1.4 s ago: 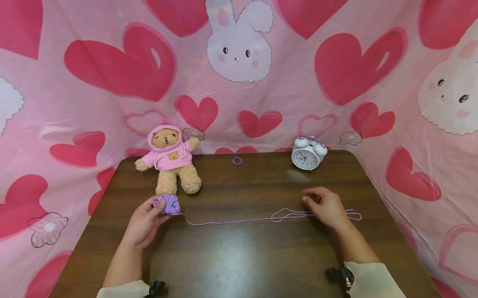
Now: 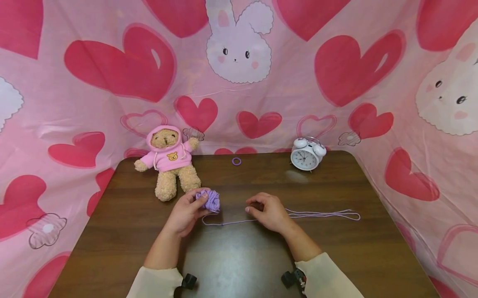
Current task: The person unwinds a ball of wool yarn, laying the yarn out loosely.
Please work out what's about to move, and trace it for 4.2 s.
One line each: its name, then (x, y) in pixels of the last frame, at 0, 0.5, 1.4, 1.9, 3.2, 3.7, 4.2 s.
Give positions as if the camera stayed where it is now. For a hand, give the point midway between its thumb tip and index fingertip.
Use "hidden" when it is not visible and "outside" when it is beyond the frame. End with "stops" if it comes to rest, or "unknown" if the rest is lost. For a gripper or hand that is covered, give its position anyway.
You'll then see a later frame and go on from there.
purple yarn ball: (209, 200) (217, 199) (217, 200) (209, 201) (192, 201) (189, 203) (190, 208)
left hand: (208, 194) (217, 194) (216, 194) (209, 195) (189, 196) (186, 198) (187, 201)
right hand: (247, 208) (230, 216) (226, 218) (236, 219) (266, 214) (277, 211) (287, 202)

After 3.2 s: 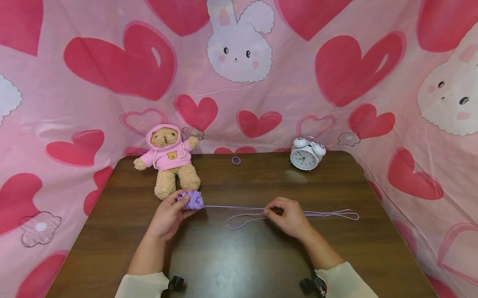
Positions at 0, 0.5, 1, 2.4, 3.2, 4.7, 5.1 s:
purple yarn ball: (191, 200) (189, 202) (190, 207) (189, 212) (172, 208) (121, 207) (114, 208)
left hand: (189, 195) (186, 197) (186, 201) (188, 210) (178, 206) (126, 201) (119, 201)
right hand: (266, 213) (276, 210) (287, 202) (312, 194) (330, 196) (367, 205) (370, 210)

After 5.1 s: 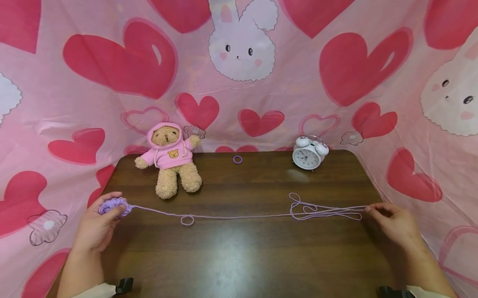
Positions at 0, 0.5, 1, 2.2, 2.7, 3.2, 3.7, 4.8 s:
purple yarn ball: (115, 207) (116, 207) (118, 208) (122, 206) (124, 206) stops
left hand: (120, 200) (121, 201) (122, 201) (127, 200) (129, 200) stops
right hand: (373, 210) (370, 217) (373, 216) (312, 200) (275, 207) (249, 216) (239, 220) (254, 212)

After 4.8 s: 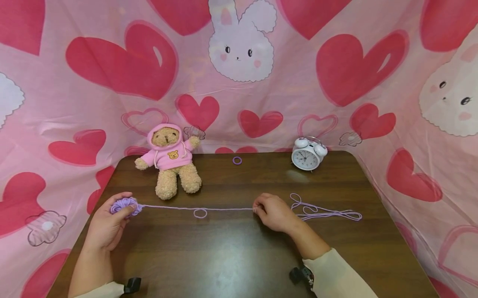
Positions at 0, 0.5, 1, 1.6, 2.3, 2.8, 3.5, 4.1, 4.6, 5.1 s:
right hand: (254, 212) (281, 200) (309, 192) (330, 193) (359, 200) (367, 210) (366, 216) (368, 213) (355, 208) (329, 202)

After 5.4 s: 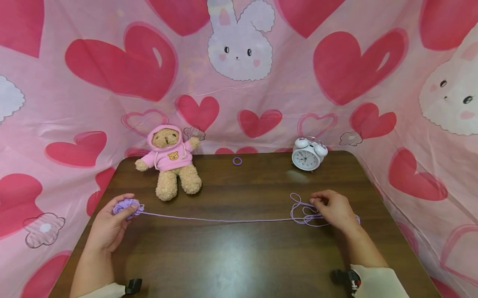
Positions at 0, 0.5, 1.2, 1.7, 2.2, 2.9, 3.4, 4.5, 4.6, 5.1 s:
right hand: (313, 200) (289, 201) (253, 209) (229, 221) (211, 224) (198, 225) (211, 214) (255, 197) (259, 196) (284, 190)

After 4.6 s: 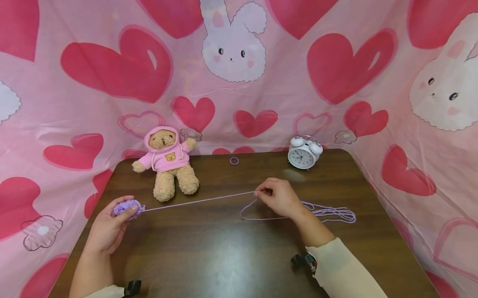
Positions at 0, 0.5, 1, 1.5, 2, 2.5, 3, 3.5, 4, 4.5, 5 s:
left hand: (133, 204) (134, 204) (131, 205) (128, 205) (124, 205) (121, 206) (118, 207) (119, 207) (119, 206) (121, 206) (124, 205)
right hand: (255, 195) (279, 188) (294, 188) (315, 189) (337, 192) (351, 197) (360, 204) (361, 213) (359, 216) (362, 211) (352, 207)

